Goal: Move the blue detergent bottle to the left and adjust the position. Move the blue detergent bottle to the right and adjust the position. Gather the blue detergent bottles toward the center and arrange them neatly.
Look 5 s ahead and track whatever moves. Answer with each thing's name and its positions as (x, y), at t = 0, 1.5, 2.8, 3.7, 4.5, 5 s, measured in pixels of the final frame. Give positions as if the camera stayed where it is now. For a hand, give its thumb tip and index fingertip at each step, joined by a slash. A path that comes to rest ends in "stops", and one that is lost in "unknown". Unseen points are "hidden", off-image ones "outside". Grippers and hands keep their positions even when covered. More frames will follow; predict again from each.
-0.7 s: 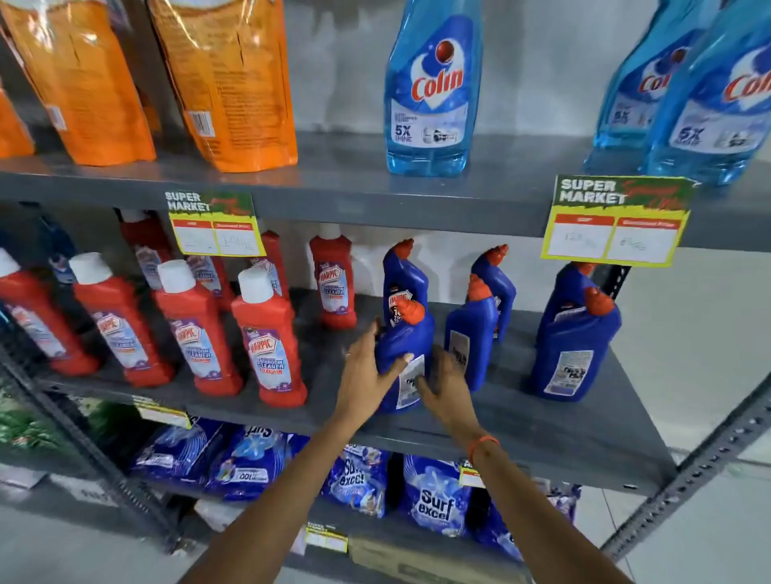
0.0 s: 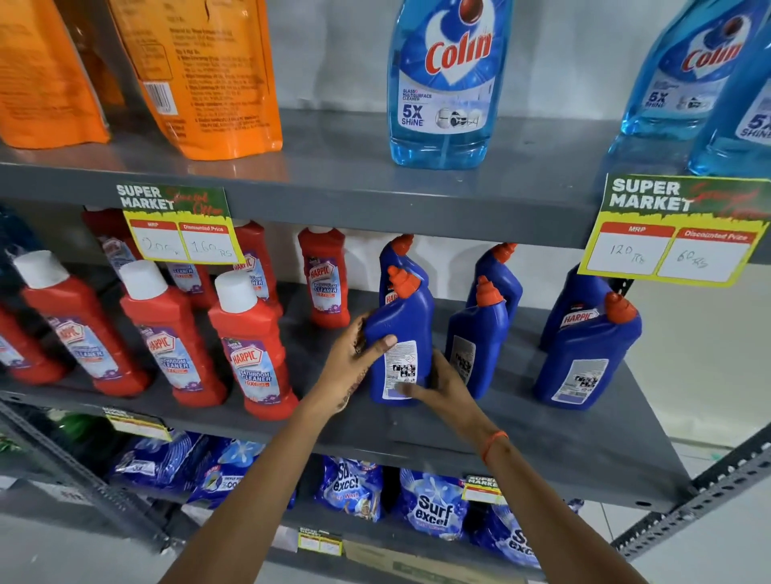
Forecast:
blue Harpic bottle with orange cap: (400, 343) (390, 333) (376, 339) stops
blue Harpic bottle with orange cap: (477, 341) (477, 341) (496, 347) (485, 340) stops
blue Harpic bottle with orange cap: (585, 358) (585, 358) (585, 358) (585, 358) (585, 353) (625, 337)
left hand: (398, 339)/(386, 314) (425, 347)/(372, 289) (497, 337)/(498, 319) (499, 343)/(450, 306) (603, 358)/(577, 328) (633, 327)/(611, 318)
right hand: (398, 391)/(409, 361) (425, 359)/(435, 334) (488, 388)/(489, 366) (533, 370)/(536, 332) (581, 393)/(604, 366) (598, 389)/(620, 349)

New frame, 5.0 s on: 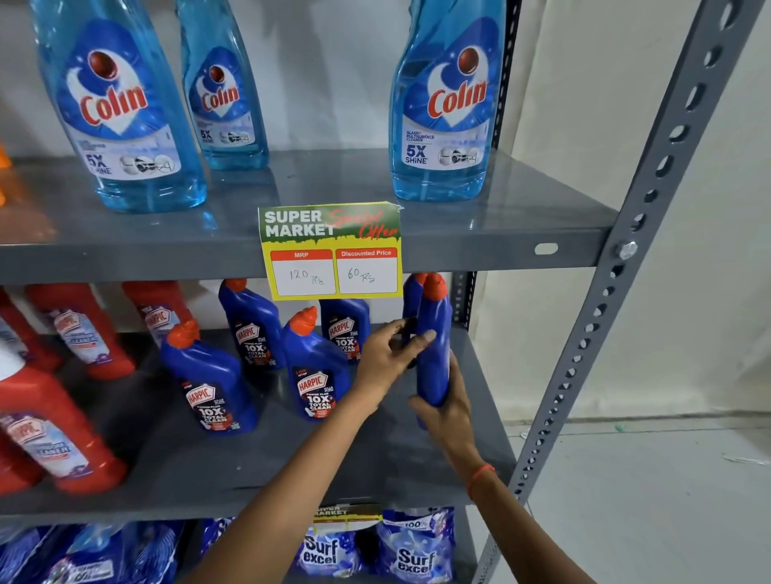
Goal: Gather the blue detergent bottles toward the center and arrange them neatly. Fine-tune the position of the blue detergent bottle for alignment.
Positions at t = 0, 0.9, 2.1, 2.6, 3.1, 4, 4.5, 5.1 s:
blue Harpic bottle with orange cap: (316, 368) (316, 368) (316, 368) (316, 368) (323, 371) (333, 424) (339, 424) (339, 424)
blue Harpic bottle with orange cap: (434, 343) (431, 363) (449, 417) stops
left hand: (430, 333)/(421, 327) (420, 381)/(415, 361) (435, 472)/(423, 454) (299, 396)/(280, 369) (305, 398)/(301, 379) (316, 458)/(307, 423) (205, 378)/(179, 338) (198, 391)/(205, 380)
right hand: (412, 397)/(438, 354) (448, 384)/(445, 359) (470, 456)/(470, 430) (345, 404)/(360, 359) (334, 408)/(347, 383) (339, 453)/(371, 422) (228, 364)/(253, 321) (219, 401)/(240, 384)

